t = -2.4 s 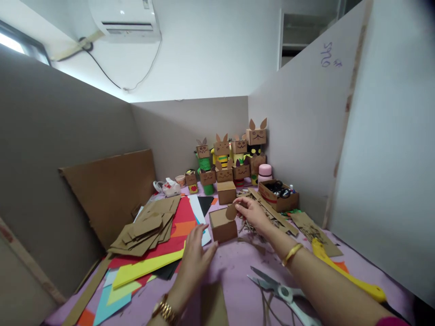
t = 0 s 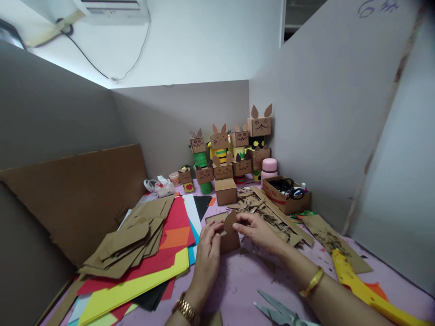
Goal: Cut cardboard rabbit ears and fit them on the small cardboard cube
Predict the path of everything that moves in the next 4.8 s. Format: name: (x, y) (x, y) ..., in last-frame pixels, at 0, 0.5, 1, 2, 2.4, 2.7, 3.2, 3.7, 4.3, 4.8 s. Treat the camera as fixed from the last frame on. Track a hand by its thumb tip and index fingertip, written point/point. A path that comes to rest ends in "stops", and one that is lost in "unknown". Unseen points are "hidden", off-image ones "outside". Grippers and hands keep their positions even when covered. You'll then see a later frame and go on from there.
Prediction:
left hand: (217, 233)/(223, 226) (212, 242)/(221, 245) unknown
right hand: (231, 226)/(233, 231) (235, 215)/(239, 227) (234, 218)/(237, 225) (234, 222)/(237, 222) stops

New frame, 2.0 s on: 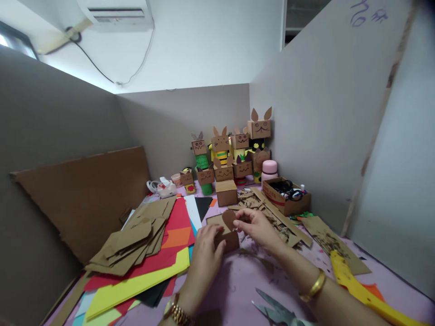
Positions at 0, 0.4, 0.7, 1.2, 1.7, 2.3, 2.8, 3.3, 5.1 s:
cardboard rabbit ear: (229, 218) (230, 219) (232, 219) (233, 218) (233, 218) (234, 217) (233, 219) (233, 216) (206, 291)
left hand: (222, 239)/(225, 231) (222, 241)/(226, 230) (221, 239)/(227, 231) (220, 238)/(228, 237) (220, 238)/(228, 237) (220, 239)/(230, 233) (220, 239)/(230, 233) (222, 240)/(230, 232) (205, 321)/(206, 316)

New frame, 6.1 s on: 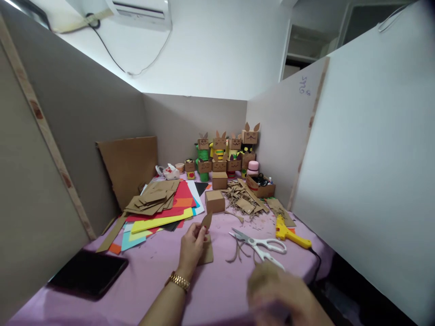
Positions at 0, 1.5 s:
cardboard rabbit ear: (207, 222) (198, 243)
white-handled scissors: (254, 244) (267, 236)
bunch of curved cardboard trimmings: (240, 252) (258, 259)
left hand: (206, 228)/(206, 229) (253, 255)/(249, 236)

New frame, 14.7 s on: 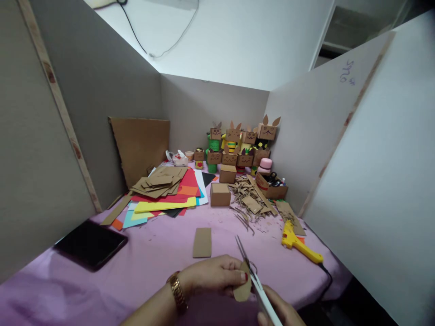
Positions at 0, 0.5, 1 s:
cardboard rabbit ear: (243, 283) (245, 269) (255, 286)
left hand: (253, 280)/(244, 295) (252, 262)/(245, 278) (251, 278)/(246, 274)

